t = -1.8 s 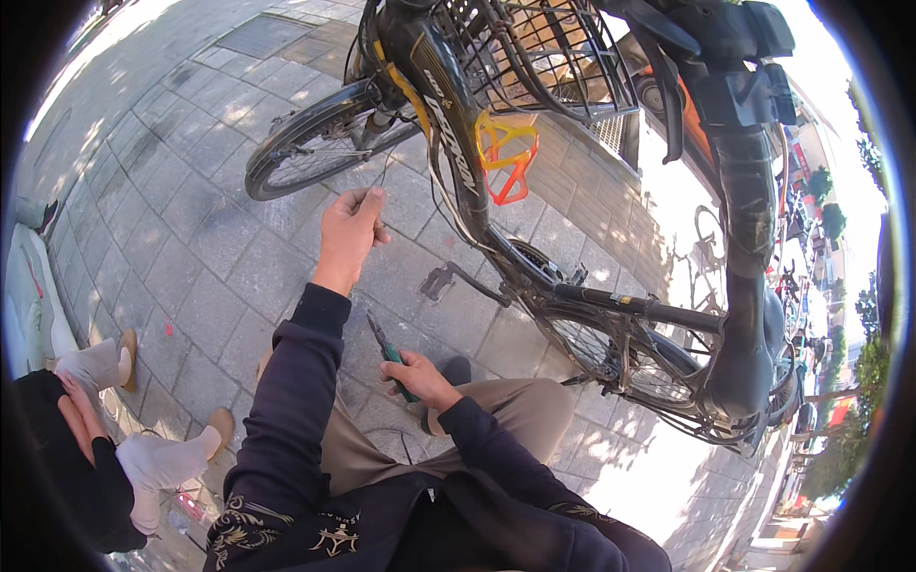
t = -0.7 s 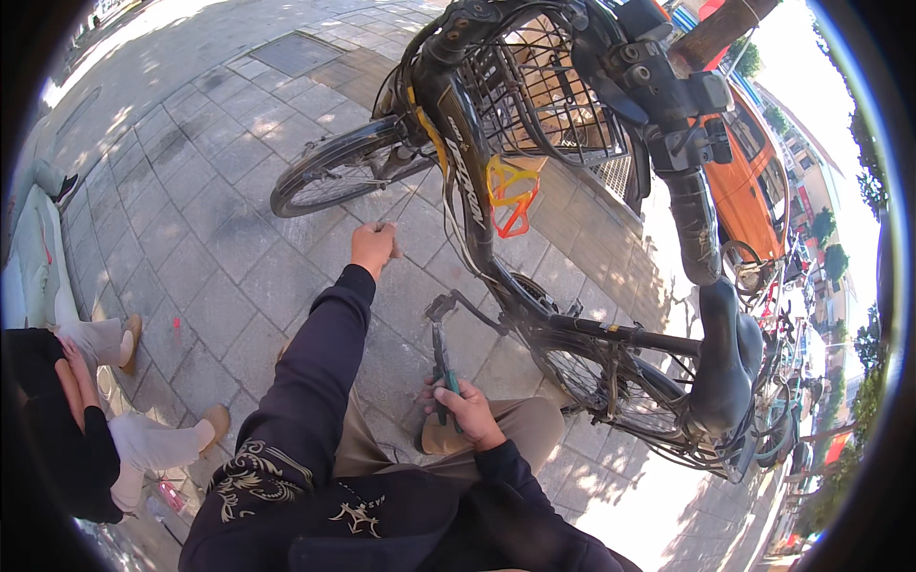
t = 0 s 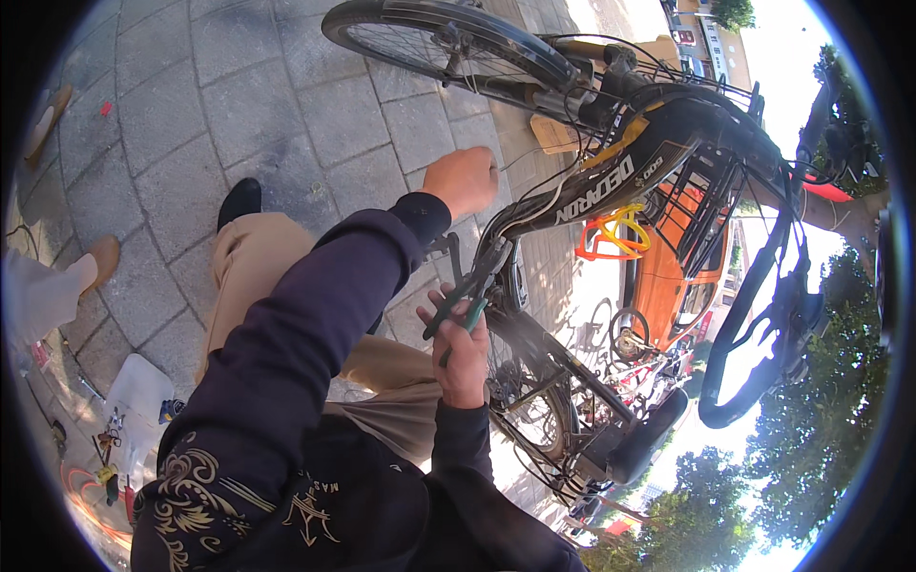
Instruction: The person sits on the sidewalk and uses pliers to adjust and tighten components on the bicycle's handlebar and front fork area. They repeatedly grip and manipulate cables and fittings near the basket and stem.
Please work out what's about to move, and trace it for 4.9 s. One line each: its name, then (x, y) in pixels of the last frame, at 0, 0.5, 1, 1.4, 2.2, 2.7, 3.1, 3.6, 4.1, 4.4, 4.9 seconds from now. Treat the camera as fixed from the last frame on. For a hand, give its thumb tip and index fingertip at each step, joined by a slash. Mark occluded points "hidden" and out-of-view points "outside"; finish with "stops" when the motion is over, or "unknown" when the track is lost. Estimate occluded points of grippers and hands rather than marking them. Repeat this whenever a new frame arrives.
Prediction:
green-handled pliers: (469, 293) (502, 208) (485, 245) (486, 323) (437, 285) (428, 279) (434, 278) (631, 298) (604, 105) (584, 73) (575, 65)
bicycle handlebar and fork with wire basket: (730, 150) (730, 150) (730, 150) (730, 150) (691, 69) (714, 67) (765, 111) (804, 143) (823, 186) (814, 120) (825, 161)
left hand: (491, 174)/(485, 174) (473, 155)/(474, 154) (470, 156)/(477, 144) (718, 148)/(735, 102) unknown
right hand: (445, 326)/(457, 305) (490, 227)/(499, 204) (466, 272)/(473, 248) (455, 356)/(466, 337) (412, 313)/(418, 299) (406, 302)/(407, 289) (412, 311)/(415, 292) (605, 320)/(625, 298) (595, 151)/(588, 115) (585, 113)/(579, 82) (570, 104)/(557, 73)

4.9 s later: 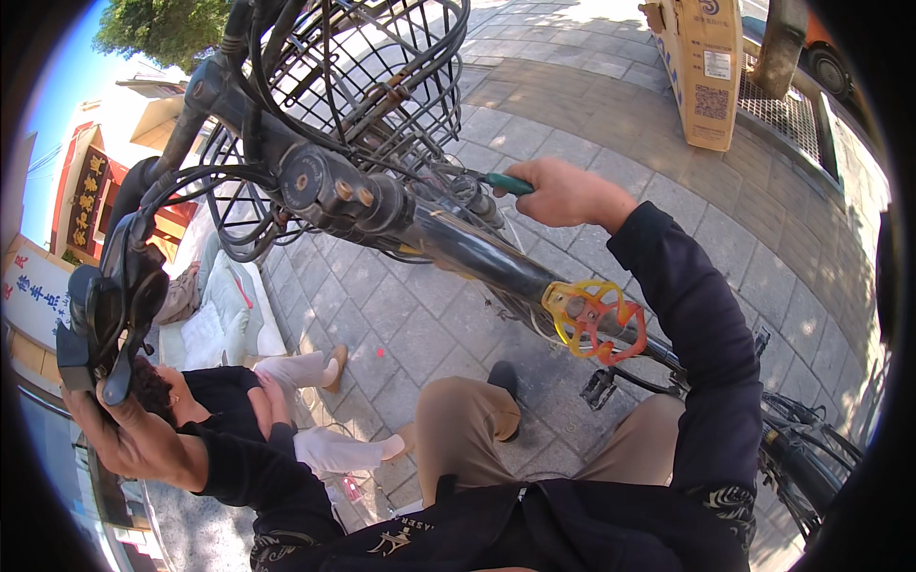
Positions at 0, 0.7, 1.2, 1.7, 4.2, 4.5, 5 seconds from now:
green-handled pliers: (495, 180) (504, 183) (498, 182) (514, 175) (569, 436) stops
left hand: (101, 380)/(83, 359) (102, 383)/(83, 359) (101, 383)/(80, 361) (99, 374)/(81, 352) (108, 397)/(90, 373) (107, 400)/(84, 379) (113, 398)/(86, 384)
right hand: (527, 202)/(503, 194) (542, 200)/(520, 191) (530, 200)/(518, 189) (549, 197)/(537, 180) (458, 164)/(461, 164) (450, 169)/(455, 168) (465, 162)/(457, 162)

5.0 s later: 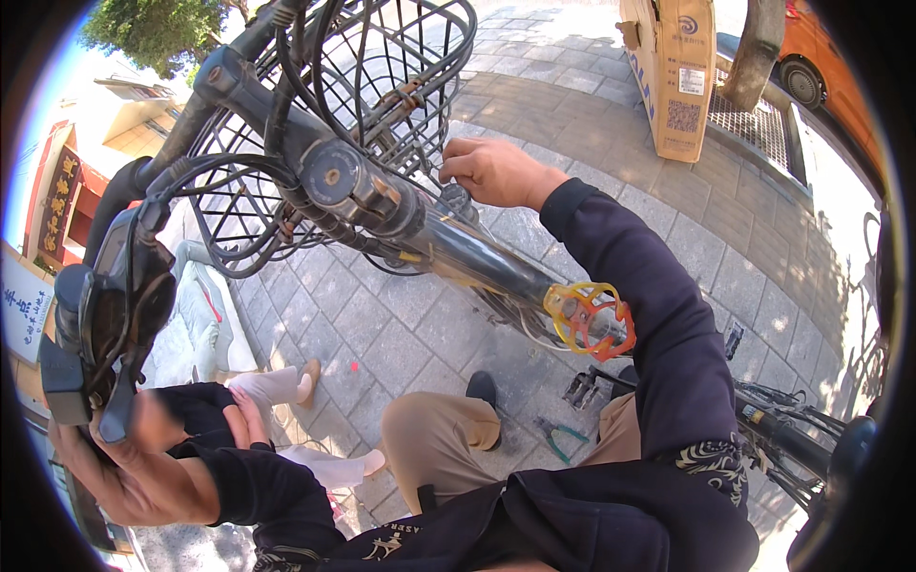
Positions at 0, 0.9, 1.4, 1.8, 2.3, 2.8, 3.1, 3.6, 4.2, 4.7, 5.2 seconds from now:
bicycle handlebar and fork with wire basket: (323, 163) (329, 168) (333, 169) (323, 167) (220, 181) (237, 171) (247, 164) (336, 165) (304, 171) (294, 173) (299, 166)
left hand: (91, 416)/(60, 399) (102, 412)/(75, 380) (100, 414)/(79, 383) (105, 414)/(78, 379) (133, 401)/(79, 375) (132, 400)/(78, 375) (132, 401)/(78, 377) (96, 428)/(68, 397) (88, 429)/(62, 396) (85, 421)/(60, 393) (87, 412)/(60, 387)
right hand: (455, 170)/(446, 171) (452, 175)/(444, 170) (436, 169)/(440, 181) (436, 181)/(440, 186) (453, 156)/(456, 171) (448, 164)/(448, 177) (445, 169)/(448, 170) (445, 166)/(445, 171) (429, 174)/(432, 181) (482, 189)/(487, 186) (448, 177)/(450, 175)

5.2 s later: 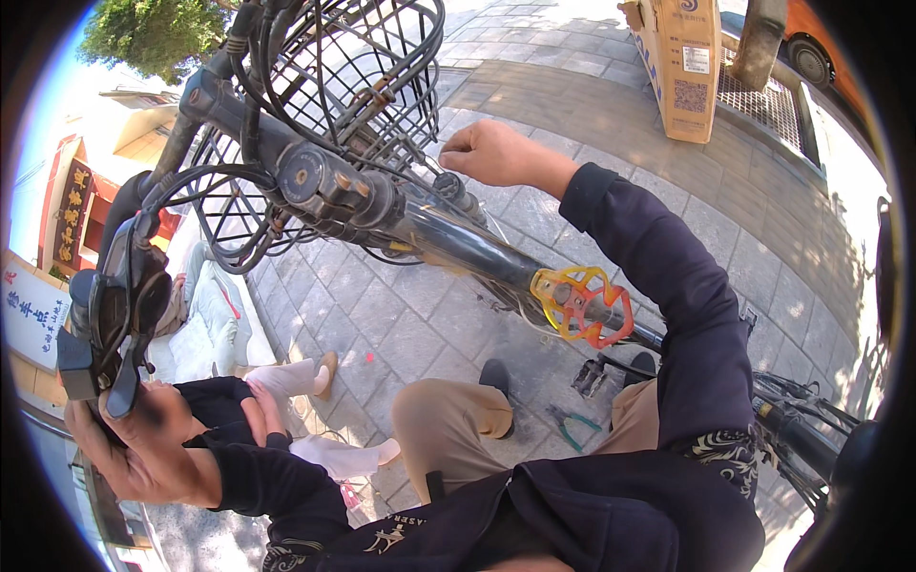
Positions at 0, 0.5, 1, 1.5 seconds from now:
bicycle handlebar and fork with wire basket: (293, 164) (300, 164) (281, 171) (259, 183)
left hand: (102, 398)/(77, 379) (100, 396)/(78, 380) (95, 401)/(74, 385) (87, 411)/(69, 397)

